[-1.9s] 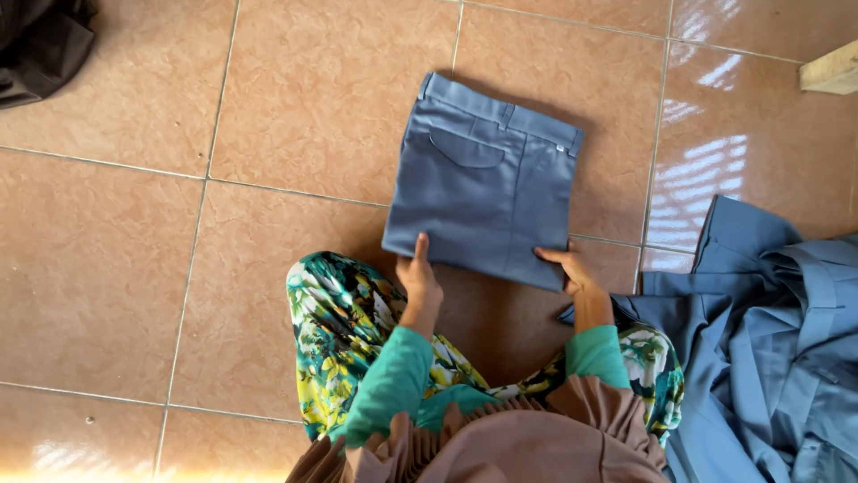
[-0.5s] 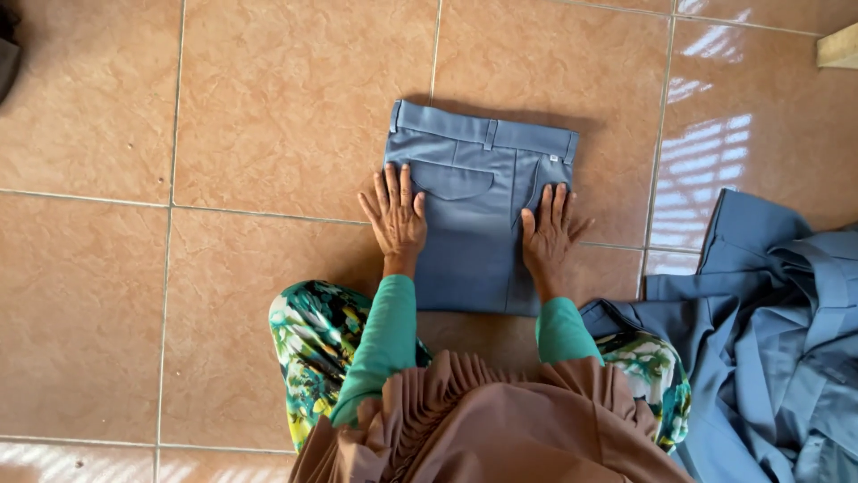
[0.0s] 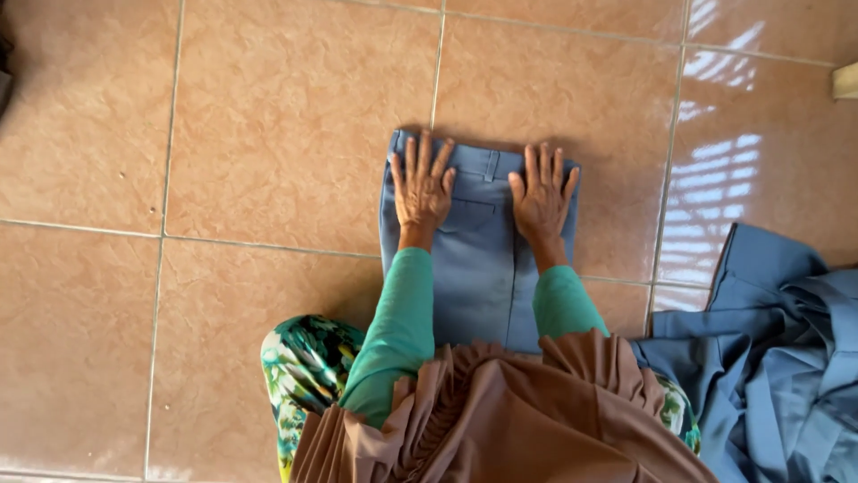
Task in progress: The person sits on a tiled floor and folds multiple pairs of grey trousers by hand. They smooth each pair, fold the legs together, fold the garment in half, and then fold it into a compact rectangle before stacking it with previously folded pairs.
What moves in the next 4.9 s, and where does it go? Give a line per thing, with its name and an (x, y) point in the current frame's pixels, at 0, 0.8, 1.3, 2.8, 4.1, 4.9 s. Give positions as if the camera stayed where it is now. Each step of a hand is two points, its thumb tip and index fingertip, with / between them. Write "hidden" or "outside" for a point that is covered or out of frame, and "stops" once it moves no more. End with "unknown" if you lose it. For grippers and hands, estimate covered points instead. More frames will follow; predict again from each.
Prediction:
grey-blue trousers with back pocket flap: (479, 241) (484, 237) (487, 230) (168, 351) (156, 353) (156, 353)
left hand: (453, 169)/(451, 138) (415, 244)/(388, 246) (418, 240)/(402, 242) (95, 374)/(84, 378) (190, 322)/(159, 316) (328, 229)/(300, 207)
right hand: (510, 173)/(531, 145) (552, 229)/(589, 215) (538, 228)/(564, 218) (256, 350)/(244, 341) (194, 321)/(187, 286) (369, 240)/(387, 203)

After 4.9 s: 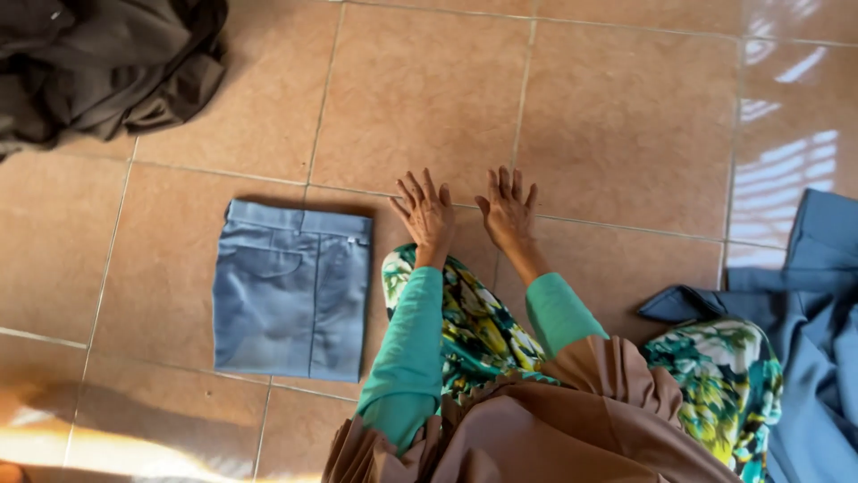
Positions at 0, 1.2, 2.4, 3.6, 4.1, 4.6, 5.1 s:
left hand: (445, 185)/(423, 169) outside (855, 406)/(818, 386) (774, 456)/(747, 443) (830, 307)/(811, 295) (796, 327)/(762, 300) (794, 249)/(751, 271)
right hand: (475, 198)/(490, 170) outside outside outside outside outside (799, 316)/(797, 291)

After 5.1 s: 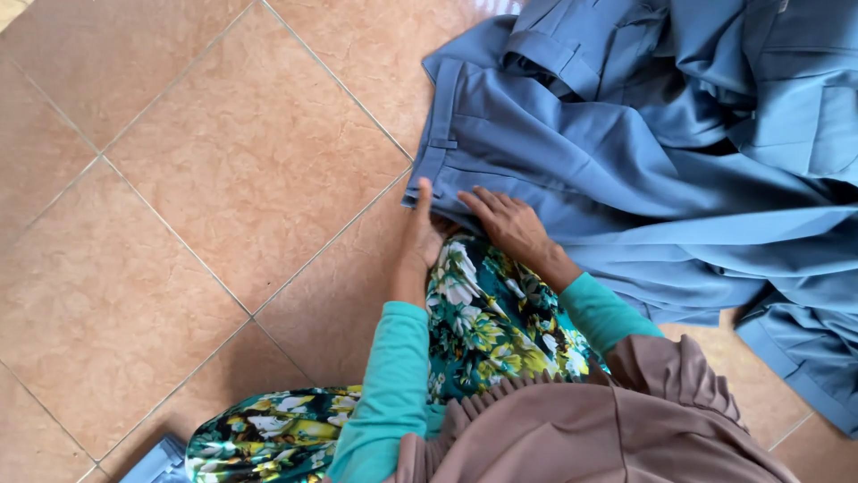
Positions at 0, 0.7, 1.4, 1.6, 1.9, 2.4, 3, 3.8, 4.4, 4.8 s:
grey-blue trousers: (610, 188) (541, 162) (313, 225) (288, 248) (291, 253) (244, 269) (243, 268) (228, 284) (221, 289) (216, 292)
left hand: (423, 173)/(446, 188) (350, 183)/(347, 185) (135, 390)/(172, 381) (191, 397)/(221, 383) (250, 303)/(278, 290) (121, 388)/(135, 352) (206, 321)/(235, 327) (282, 322)/(259, 303) (246, 300)/(265, 297) (226, 318)/(245, 320)
right hand: (482, 213)/(462, 195) (462, 207)/(447, 179) (280, 309)/(238, 313) (287, 307)/(261, 305) (284, 302)/(268, 296) (360, 278)/(337, 264) (389, 247)/(351, 234) (389, 207)/(377, 187) (301, 223)/(313, 232) (332, 184)/(355, 180)

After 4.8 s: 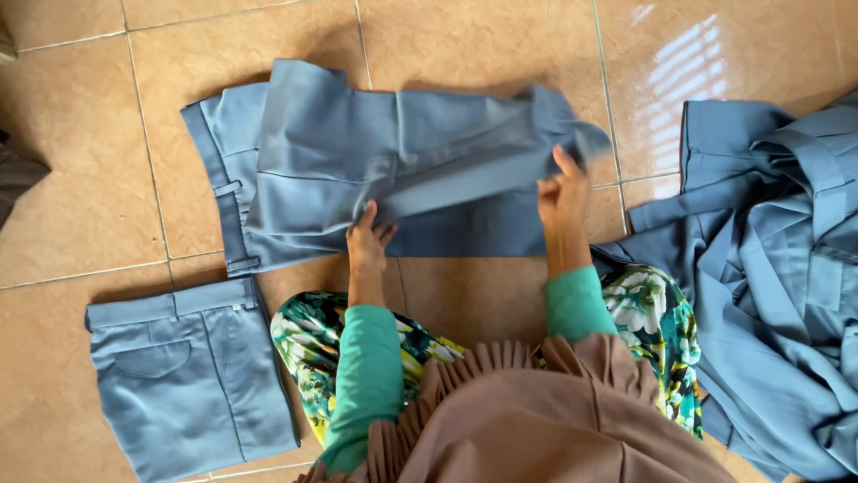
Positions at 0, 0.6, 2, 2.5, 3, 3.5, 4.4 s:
left hand: (375, 199)/(370, 210) (380, 236)/(375, 247) (423, 151)/(426, 133) (400, 137)/(389, 109) (416, 144)/(410, 115) (449, 195)/(442, 167) (480, 170)/(472, 140)
right hand: (556, 143)/(564, 153) (574, 217)/(583, 220) (504, 159)/(521, 134) (532, 150)/(555, 125) (551, 167)/(569, 141) (503, 195)/(517, 169) (501, 164)/(516, 137)

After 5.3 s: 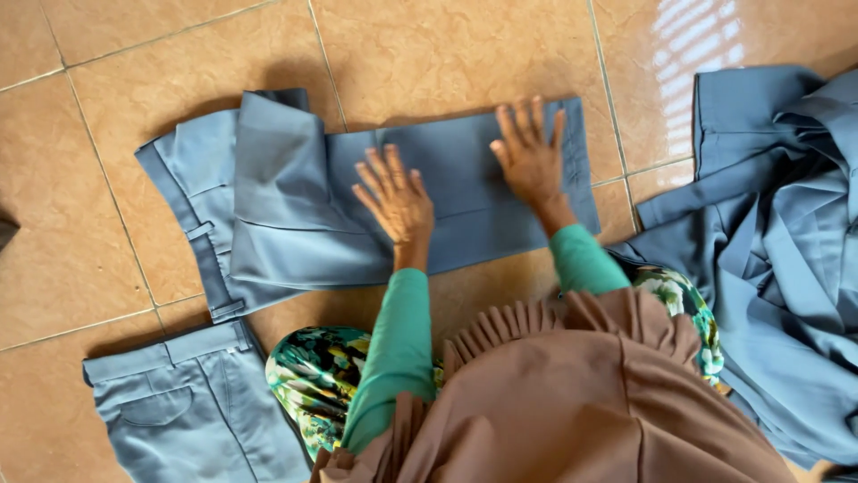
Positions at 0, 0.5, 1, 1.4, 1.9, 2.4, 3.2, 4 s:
grey-blue trousers: (369, 204) (369, 204) (372, 198) (415, 215) (446, 217) (415, 194) (409, 208) (409, 208)
left hand: (414, 171)/(390, 146) (388, 206)/(364, 185) (418, 220)/(394, 200) (465, 217)/(445, 200) (598, 184)/(599, 163) (404, 192)/(423, 179) (500, 208)/(499, 178) (472, 149)/(465, 117)
right hand: (491, 140)/(499, 107) (537, 172)/(546, 143) (552, 182)/(584, 172) (642, 196)/(630, 176) (648, 209)/(654, 153) (432, 212)/(444, 168) (498, 197)/(501, 168) (578, 134)/(599, 104)

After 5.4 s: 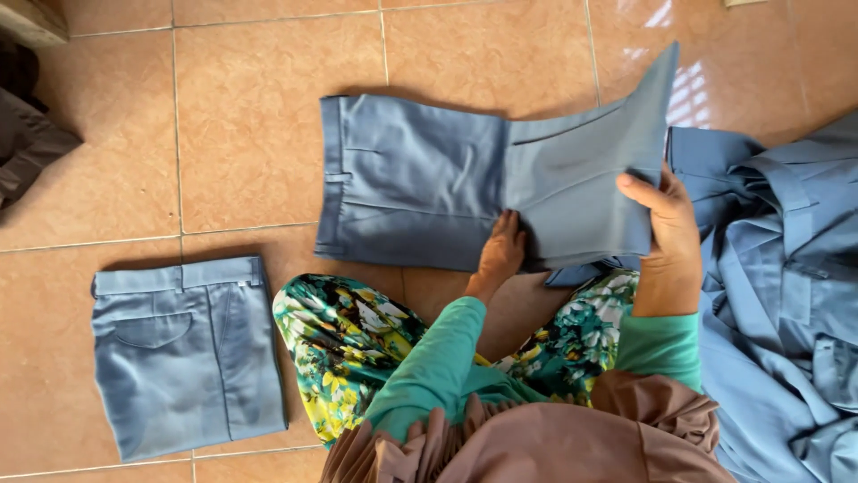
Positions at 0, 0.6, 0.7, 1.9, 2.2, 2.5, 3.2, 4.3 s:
grey-blue trousers: (496, 185) (484, 197) (481, 200) (471, 199) stops
left hand: (523, 234)/(514, 212) (415, 185)/(430, 206) (417, 191)/(421, 208) (396, 240)/(368, 213) (475, 231)/(474, 206) (422, 215)/(405, 193) (445, 163)/(435, 132) (426, 214)/(416, 191)
right hand: (621, 179)/(625, 147) (422, 233)/(433, 188) (415, 239)/(423, 198) (533, 224)/(526, 214) (475, 223)/(479, 203) (541, 220)/(562, 197) (502, 153)/(509, 128) (524, 220)/(534, 196)

